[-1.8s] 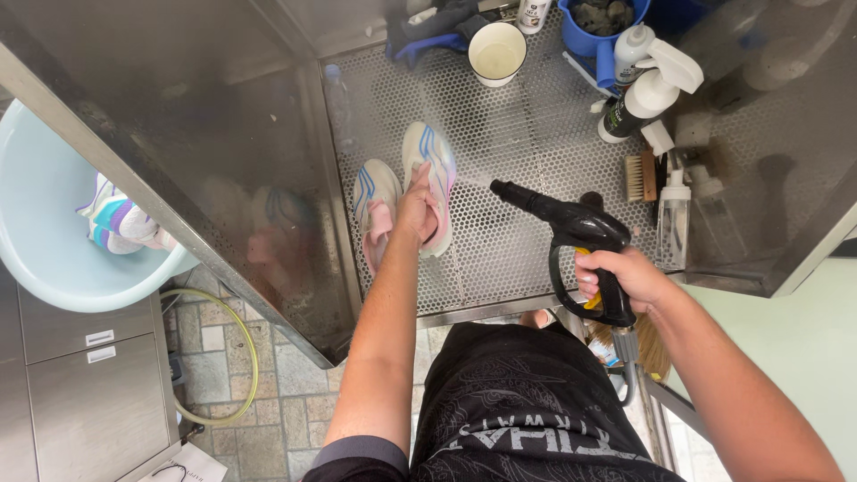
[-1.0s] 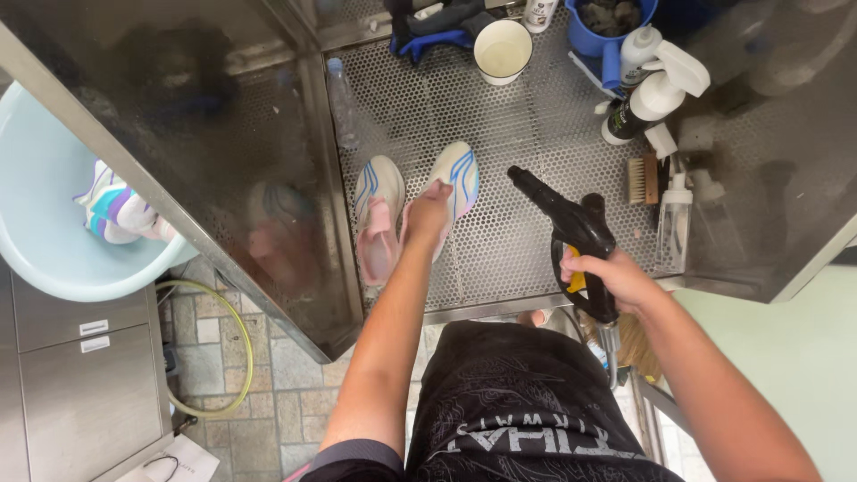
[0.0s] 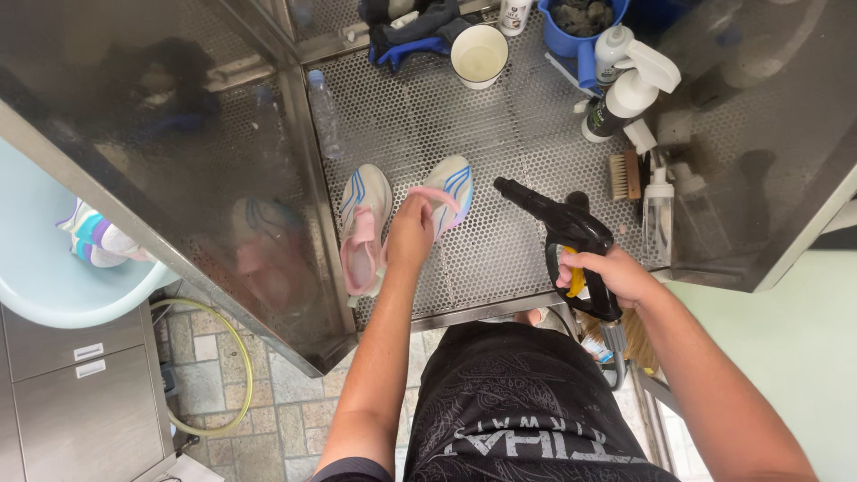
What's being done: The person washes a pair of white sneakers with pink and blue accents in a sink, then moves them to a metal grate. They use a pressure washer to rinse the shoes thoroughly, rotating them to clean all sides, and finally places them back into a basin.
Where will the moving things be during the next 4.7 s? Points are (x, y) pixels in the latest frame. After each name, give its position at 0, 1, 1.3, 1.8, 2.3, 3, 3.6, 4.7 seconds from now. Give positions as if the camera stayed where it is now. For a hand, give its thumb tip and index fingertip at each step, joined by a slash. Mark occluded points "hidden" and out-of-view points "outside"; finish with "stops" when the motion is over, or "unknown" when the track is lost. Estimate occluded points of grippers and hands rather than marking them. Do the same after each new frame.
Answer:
white sneaker with pink and blue accents: (439, 204) (436, 184) (436, 189) (431, 191) (431, 192) (430, 192) (430, 193) (428, 174)
black pressure washer gun: (572, 232) (561, 236) (560, 237) (552, 238) (554, 229) (553, 221) (555, 214) (570, 238)
left hand: (430, 212)/(429, 208) (434, 168)/(437, 161) (430, 190)/(432, 170) (422, 196)/(425, 169) (422, 194)/(422, 172) (423, 192)/(425, 171) (424, 192)/(425, 172) (427, 188)/(430, 163)
right hand: (565, 257)/(563, 259) (557, 266)/(558, 272) (555, 265)/(555, 270) (548, 268)/(553, 274) (550, 259)/(554, 263) (547, 252)/(553, 258) (547, 245)/(551, 251) (565, 277)/(565, 275)

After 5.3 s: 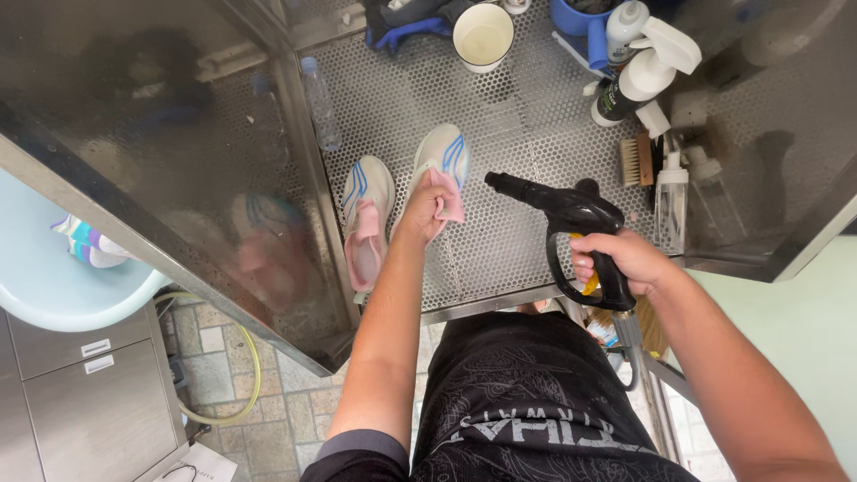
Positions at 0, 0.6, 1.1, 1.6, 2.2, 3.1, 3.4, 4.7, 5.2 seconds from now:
white sneaker with pink and blue accents: (437, 181) (448, 187) (444, 183) (442, 185) (451, 188) (467, 184) (457, 175) (429, 129) (428, 128)
black pressure washer gun: (578, 214) (592, 194) (585, 217) (586, 228) (587, 216) (589, 230) (579, 230) (569, 243) (569, 233)
left hand: (449, 196)/(450, 170) (468, 207)/(466, 190) (451, 179)/(451, 169) (450, 181)/(444, 174) (457, 187)/(456, 178) (452, 207)/(429, 180) (451, 209)/(428, 177) (431, 159)/(418, 151) (431, 159)/(417, 150)
right hand: (574, 241)/(583, 255) (586, 223)/(600, 242) (575, 252)/(576, 250) (580, 260)/(583, 263) (579, 246)/(586, 254) (581, 264)/(582, 259) (570, 264)/(570, 261) (563, 275)/(572, 277) (562, 266)/(572, 268)

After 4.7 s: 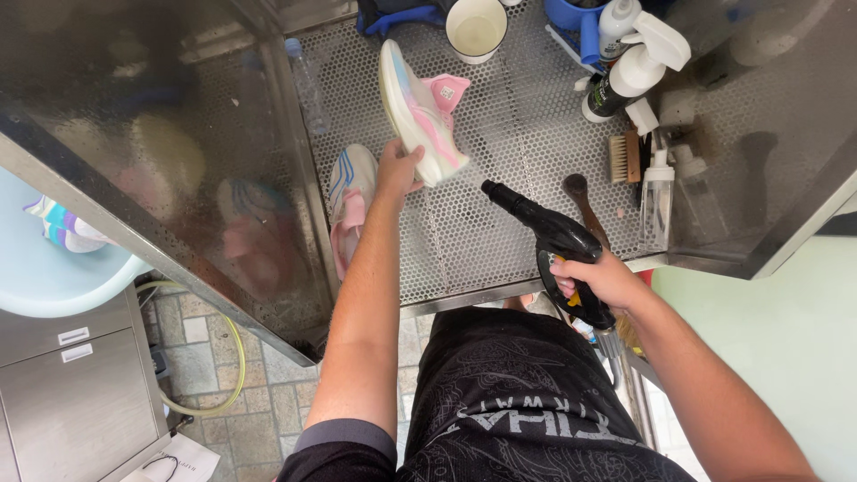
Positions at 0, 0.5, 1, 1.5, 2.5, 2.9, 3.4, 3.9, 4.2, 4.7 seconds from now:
white sneaker with pink and blue accents: (419, 118) (418, 118) (419, 115) (417, 115) (394, 110) (422, 126) (439, 132) (434, 133) (425, 183) (420, 192)
black pressure washer gun: (560, 237) (560, 226) (557, 226) (553, 228) (585, 244) (585, 238) (578, 234) (597, 230) (584, 226) (561, 217)
left hand: (421, 149)/(408, 141) (421, 149)/(408, 140) (422, 149)/(407, 138) (419, 149)/(406, 139) (433, 161)/(440, 144) (417, 144)/(418, 117) (433, 135)/(430, 114) (436, 146)/(420, 93) (416, 181)/(409, 156) (421, 174)/(406, 140)
right hand: (553, 269)/(562, 271) (552, 260)/(562, 262) (549, 259)/(558, 260) (548, 261)/(551, 258) (574, 280)/(578, 278) (575, 278)/(577, 272) (570, 273)/(571, 268) (592, 269)/(590, 266) (578, 260)/(577, 263) (555, 247)/(557, 257)

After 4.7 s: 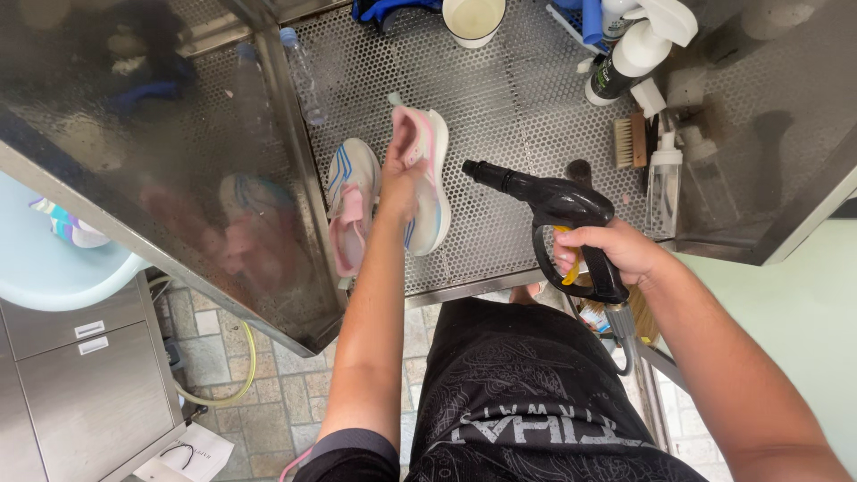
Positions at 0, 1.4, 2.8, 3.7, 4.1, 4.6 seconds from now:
white sneaker with pink and blue accents: (423, 181) (432, 184) (432, 172) (439, 174) (430, 177) (415, 137)
black pressure washer gun: (566, 205) (563, 206) (598, 194) (593, 206) (590, 221) (584, 222)
left hand: (424, 162)/(408, 127) (423, 158)/(428, 146) (457, 168)/(461, 133) (436, 183)/(435, 176) (439, 138)/(443, 120) (417, 153)/(383, 126)
right hand: (560, 237)/(562, 247) (555, 238)/(555, 242) (589, 228)/(593, 237) (582, 245)/(582, 239) (581, 255)/(585, 257) (572, 253)/(580, 261)

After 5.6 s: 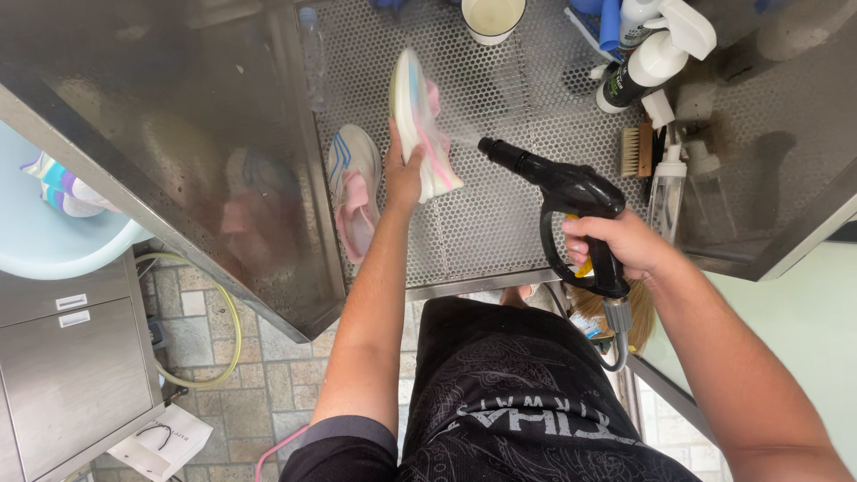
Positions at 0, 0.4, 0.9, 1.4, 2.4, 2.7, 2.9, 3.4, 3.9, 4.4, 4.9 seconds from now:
white sneaker with pink and blue accents: (419, 129) (420, 130) (422, 129) (424, 131) (434, 152) (423, 140) (420, 127) (435, 133) (446, 149) (455, 159) (454, 161)
black pressure washer gun: (576, 191) (580, 183) (596, 174) (593, 176) (579, 208) (579, 208) (580, 208) (578, 219) (577, 211) (569, 196) (574, 196)
left hand: (420, 148)/(390, 117) (419, 148)/(390, 117) (420, 147)/(390, 118) (421, 150)/(390, 121) (412, 166)/(413, 143) (390, 149)/(386, 127) (442, 149)/(425, 107) (461, 141)/(453, 119) (447, 163)/(436, 125) (462, 168)/(436, 122) (462, 166)/(435, 124)
right hand: (566, 226)/(570, 228) (569, 216)/(578, 224) (585, 209)/(586, 214) (584, 211)/(585, 215) (568, 245)/(569, 238) (565, 243)/(567, 239) (567, 241)/(570, 239) (567, 252)/(571, 252) (563, 243)/(572, 247) (553, 225)/(563, 229) (560, 230)/(563, 231)

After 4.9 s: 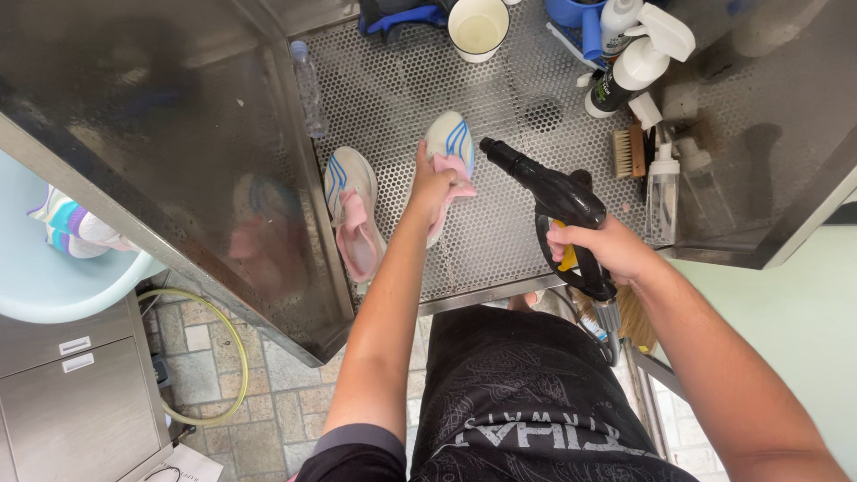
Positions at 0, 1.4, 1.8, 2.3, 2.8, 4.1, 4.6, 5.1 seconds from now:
white sneaker with pink and blue accents: (445, 174) (442, 150) (440, 148) (438, 148) (437, 123) (432, 127) (434, 138) (417, 138)
black pressure washer gun: (564, 202) (567, 194) (556, 193) (561, 194) (551, 221) (557, 204) (572, 185) (571, 187)
left hand: (453, 178)/(424, 140) (431, 190)/(407, 153) (432, 190)/(408, 151) (431, 187)/(407, 151) (436, 161)/(409, 134) (429, 166)/(404, 139) (423, 194)/(415, 164) (421, 194)/(411, 168)
right hand: (552, 236)/(556, 237) (557, 224)/(567, 232) (546, 227)/(556, 230) (552, 227)/(561, 229) (542, 255)/(549, 256) (548, 237)/(546, 234) (564, 207)/(562, 206) (561, 223)/(558, 210)

